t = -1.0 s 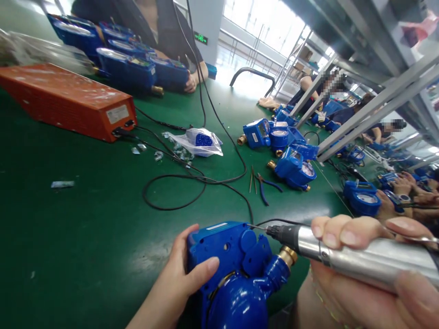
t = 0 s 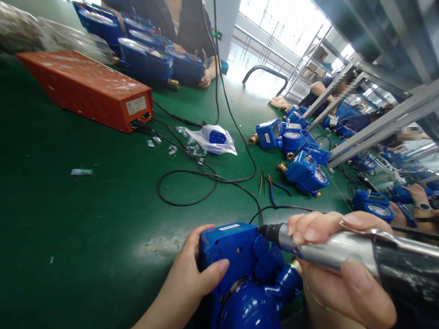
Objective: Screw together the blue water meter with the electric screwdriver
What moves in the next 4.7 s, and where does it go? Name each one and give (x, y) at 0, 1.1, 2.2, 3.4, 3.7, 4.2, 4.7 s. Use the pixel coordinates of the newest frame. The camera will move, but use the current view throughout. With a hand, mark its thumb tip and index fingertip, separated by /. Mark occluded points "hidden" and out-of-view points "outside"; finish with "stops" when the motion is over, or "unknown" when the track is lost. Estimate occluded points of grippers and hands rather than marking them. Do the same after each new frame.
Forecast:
blue water meter: (246, 281) (245, 282) (245, 283) (245, 290) (243, 293) (248, 305) (241, 314)
silver and black electric screwdriver: (353, 253) (350, 253) (350, 255) (333, 212) (280, 207) (293, 222) (293, 222)
left hand: (228, 256)/(213, 229) (229, 258)/(215, 230) (228, 261)/(214, 231) (228, 256)/(214, 228) (226, 258)/(215, 230) (213, 242)/(217, 231) (209, 219)/(222, 219)
right hand: (355, 272)/(360, 230) (355, 273)/(362, 235) (357, 274)/(362, 241) (306, 206)/(313, 205) (279, 213)/(286, 207) (294, 260)/(287, 240) (195, 301)/(191, 240)

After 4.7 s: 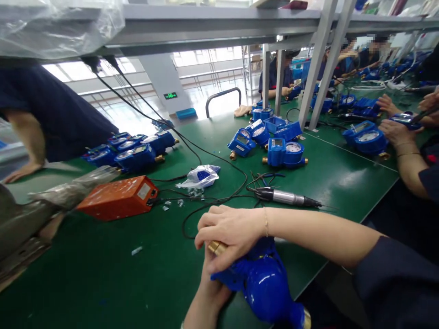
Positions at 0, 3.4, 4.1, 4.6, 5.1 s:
silver and black electric screwdriver: (287, 197) (279, 265) (277, 266) (278, 264) (275, 272)
left hand: (213, 233)/(228, 227) (233, 259)/(234, 231) stops
right hand: (210, 276)/(200, 249) (279, 286)/(274, 237) (284, 293)/(270, 244) (278, 273)/(275, 238) (273, 277)/(265, 247)

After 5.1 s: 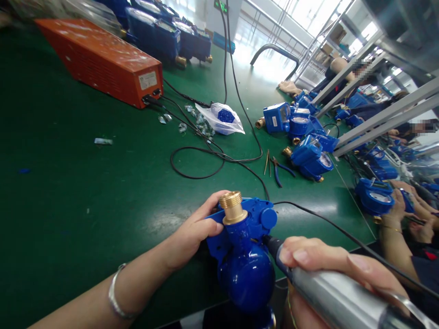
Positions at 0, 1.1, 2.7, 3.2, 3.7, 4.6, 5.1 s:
silver and black electric screwdriver: (340, 298) (349, 288) (343, 289) hidden hidden (258, 175) (258, 175)
left hand: (222, 228)/(232, 196) (224, 230)/(234, 197) (223, 229)/(233, 198) (223, 229)/(232, 198) (225, 224)/(233, 197) (221, 213)/(211, 196) unknown
right hand: (303, 289)/(365, 266) (355, 310)/(352, 256) (346, 296)/(374, 275) unknown

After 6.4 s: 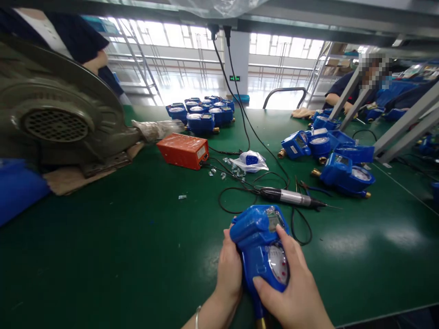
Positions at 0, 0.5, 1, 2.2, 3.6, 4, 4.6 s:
blue water meter: (262, 250) (250, 263) (236, 272) (247, 255) (250, 251) (249, 257) (242, 251)
silver and black electric screwdriver: (291, 197) (291, 197) (291, 197) (291, 197) (288, 193) (308, 157) (273, 148)
blue meter cover with clear window: (266, 218) (251, 229) (250, 232) (321, 222) (343, 235) stops
left hand: (230, 228)/(240, 221) (215, 234)/(227, 221) unknown
right hand: (262, 278)/(279, 229) (253, 284)/(271, 225) (238, 265)/(228, 218) (308, 225)/(322, 206) (292, 200)/(294, 184) (300, 170)/(304, 153) (284, 122)/(269, 106)

